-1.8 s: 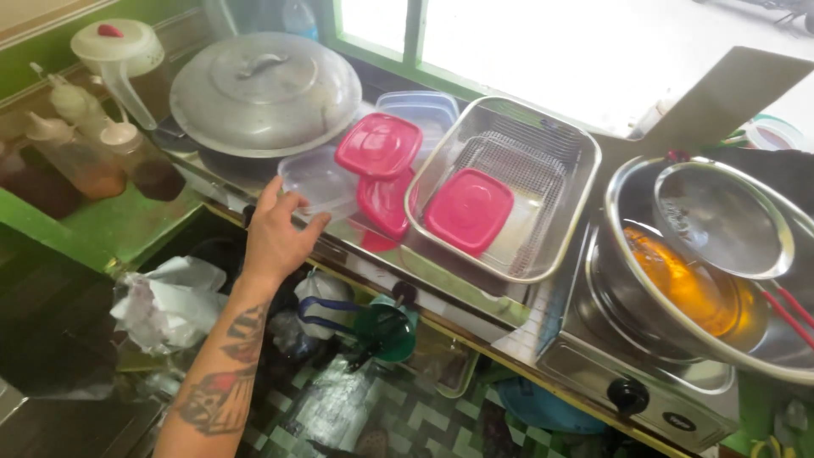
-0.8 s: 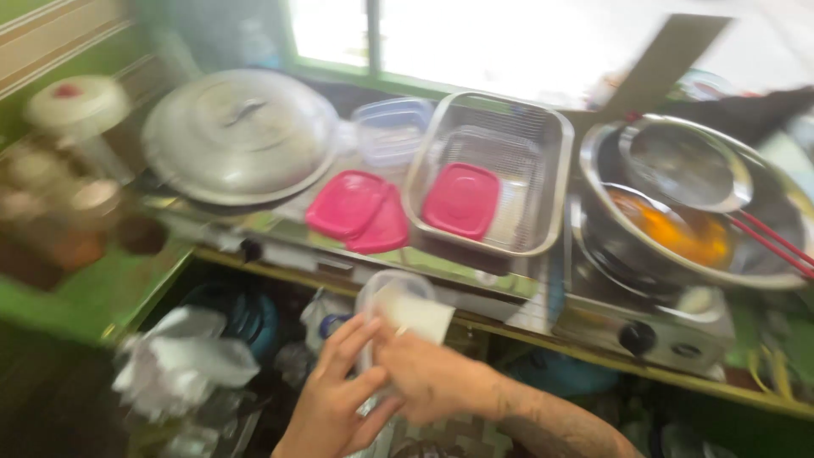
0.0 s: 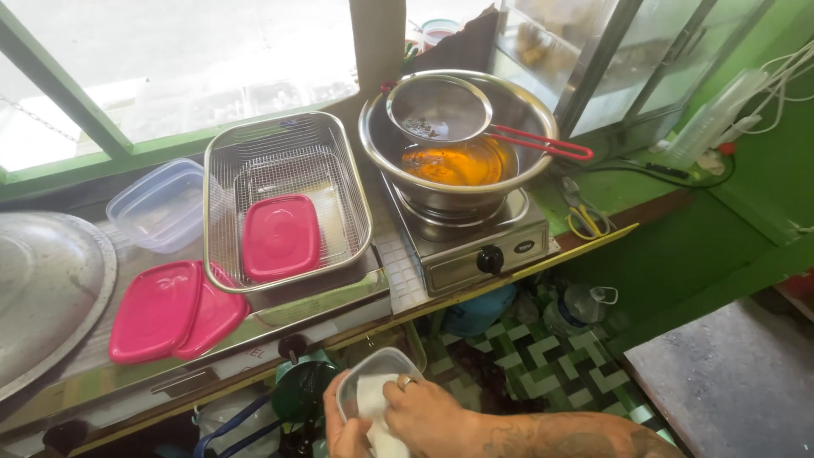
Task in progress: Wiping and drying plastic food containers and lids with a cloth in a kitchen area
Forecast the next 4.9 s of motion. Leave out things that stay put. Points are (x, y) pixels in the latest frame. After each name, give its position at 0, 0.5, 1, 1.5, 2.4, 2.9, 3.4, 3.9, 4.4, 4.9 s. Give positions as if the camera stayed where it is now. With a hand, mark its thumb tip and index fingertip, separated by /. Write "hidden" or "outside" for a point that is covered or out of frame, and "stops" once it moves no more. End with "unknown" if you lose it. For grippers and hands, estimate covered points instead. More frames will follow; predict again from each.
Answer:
clear plastic container: (379, 397) (385, 413) outside (453, 457) (401, 382) (407, 393) (393, 393) (377, 377) (412, 385) (412, 373)
white wiping cloth: (379, 410) outside (406, 420) (445, 405) (371, 437) (390, 351) (350, 370) (342, 353) (427, 384) (405, 309)
left hand: (371, 427)/(352, 373) (364, 434)/(355, 384) (370, 416)/(367, 411) (372, 427)/(370, 443) (362, 395)/(370, 331) (352, 379)/(384, 330) (336, 383)/(358, 322) (334, 360)/(349, 314) (349, 351)/(364, 361) (368, 352)/(373, 343)
right hand: (396, 439)/(388, 407) outside (419, 379)/(387, 402) outside/(430, 426) outside/(336, 417) (375, 398)/(367, 399) (348, 367)/(347, 369) (344, 409)/(333, 408) (432, 377)/(420, 353) (407, 362)/(389, 330)

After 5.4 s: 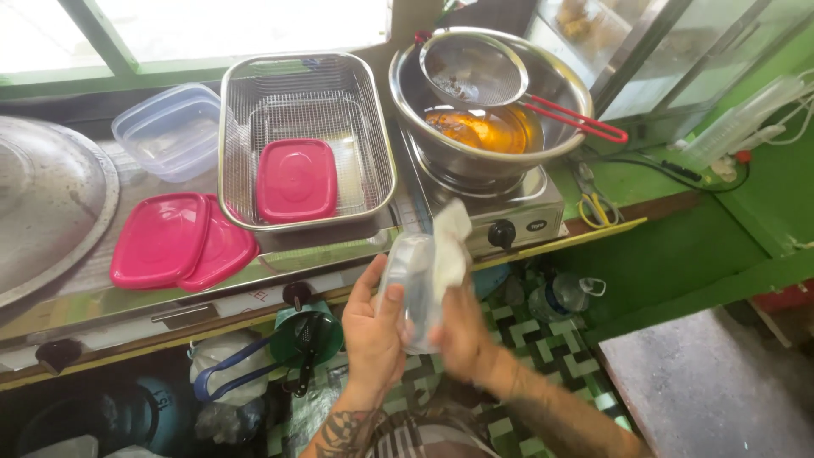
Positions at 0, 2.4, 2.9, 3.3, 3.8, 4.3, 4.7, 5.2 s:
clear plastic container: (413, 293) (642, 186) stops
clear plastic container: (172, 130) (172, 130) (163, 123) (149, 121) (236, 396) (313, 384) (378, 353) (403, 344)
white wiping cloth: (449, 248) hidden hidden hidden hidden (362, 348) (373, 305) (411, 284)
left hand: (392, 287)/(383, 261) (285, 374)/(282, 374) (156, 161)/(158, 154) (121, 133)/(112, 122) (197, 408)/(199, 419) (255, 383)/(265, 384) (361, 327)/(359, 350) (383, 364)/(382, 377)

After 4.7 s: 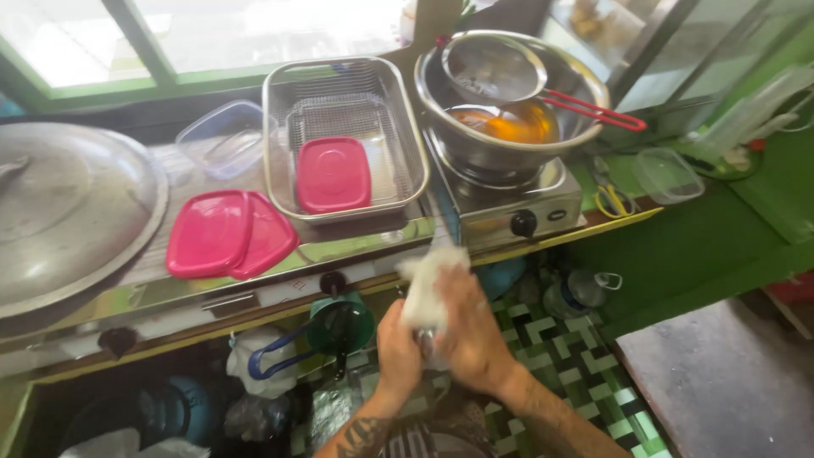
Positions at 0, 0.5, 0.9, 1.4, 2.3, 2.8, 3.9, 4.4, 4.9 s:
clear plastic container: (430, 333) (460, 320) (467, 334) (444, 289) (448, 309) (436, 309) (570, 260) (553, 285) (539, 299)
white wiping cloth: (430, 285) (467, 263) (480, 283) (490, 274) (447, 263) (437, 264) (632, 212) (583, 338) (529, 276)
left hand: (410, 311)/(410, 332) (441, 340)/(439, 352) (438, 347)/(438, 358) (410, 304)/(418, 315) (411, 298)/(415, 308) (407, 296)/(418, 311) (540, 292)/(547, 302) (515, 285)/(526, 260) (503, 301)/(526, 277)
right hand: (441, 340)/(441, 279) (490, 300)/(486, 251) (496, 267)/(468, 283) (464, 349)/(472, 288) (456, 267)/(466, 220) (434, 302)/(449, 246) (599, 322)/(630, 226) (574, 365)/(573, 333) (547, 292)/(543, 287)

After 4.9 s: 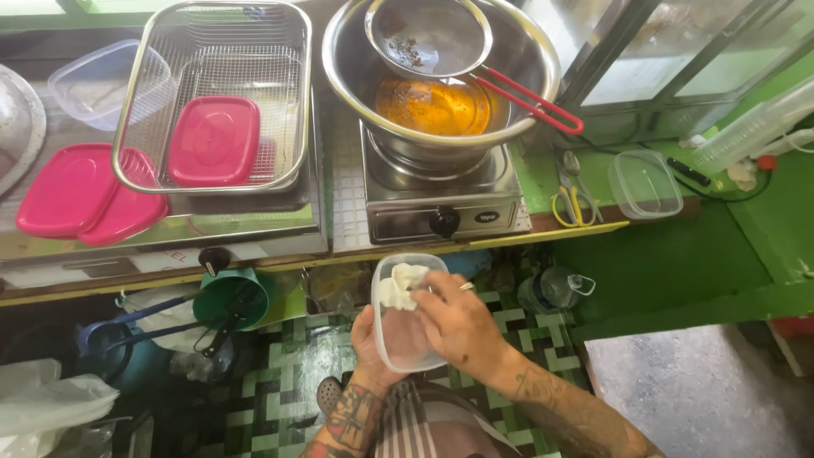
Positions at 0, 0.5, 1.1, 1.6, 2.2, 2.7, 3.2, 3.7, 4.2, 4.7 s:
clear plastic container: (412, 312) (425, 304) (417, 298) (437, 309) (440, 322) (423, 318) (427, 313) (412, 327) (439, 335) (464, 332)
white wiping cloth: (403, 286) (401, 297) (408, 270) (435, 290) (475, 265) (426, 306) (406, 355) (431, 336) (470, 308) hidden
left hand: (370, 309)/(413, 284) (385, 297)/(418, 295) (377, 297)/(418, 276) (404, 298)/(432, 286) (404, 325)/(424, 271) (415, 343)/(392, 266) (432, 364)/(407, 296) (411, 375)/(393, 300) (432, 383)/(411, 300) (429, 326)/(431, 286)
right hand: (419, 307)/(416, 300) (402, 287)/(397, 291) (409, 275)/(406, 274) (427, 301)/(434, 303) (480, 268)/(480, 262) (429, 307)/(429, 298) (413, 348)/(410, 342) (443, 336)/(436, 325) (474, 303)/(467, 296) (431, 378)/(430, 387)

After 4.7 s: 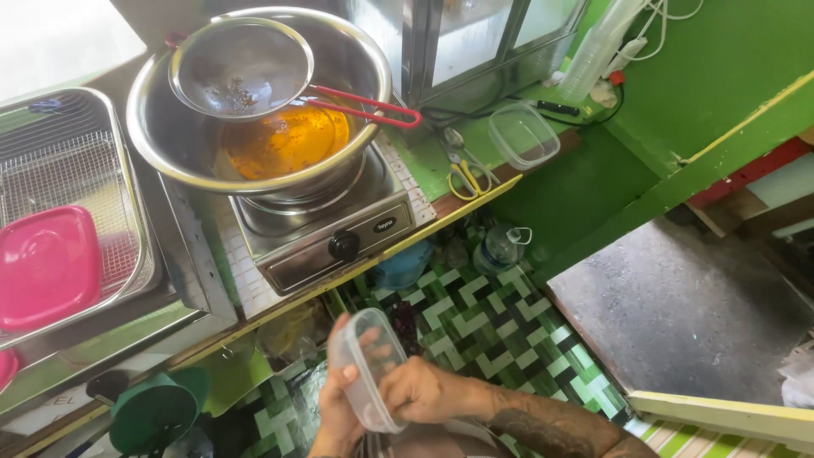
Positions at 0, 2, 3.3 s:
clear plastic container: (370, 369) (441, 166) (415, 178)
left hand: (354, 364)/(352, 316) (331, 456)/(332, 450) outside
right hand: (377, 411)/(380, 420) (459, 200)/(453, 193) unknown

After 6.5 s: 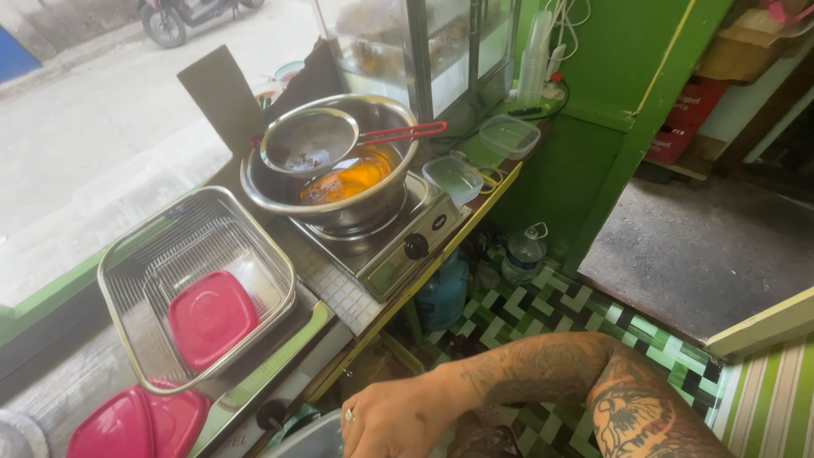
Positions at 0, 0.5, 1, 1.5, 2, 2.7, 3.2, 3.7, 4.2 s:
clear plastic container: hidden hidden (384, 449) (417, 447) (390, 413) (368, 407) (357, 395) (354, 391) (348, 393)
white wiping cloth: hidden hidden (416, 448) (449, 411) (392, 388) (339, 373) (349, 399) (373, 423) (365, 398)
right hand: outside outside (413, 430)/(413, 434) (453, 405)/(420, 417) (398, 411)/(387, 375) (365, 455)/(341, 360) outside/(343, 393) outside/(370, 419) outside/(359, 388)

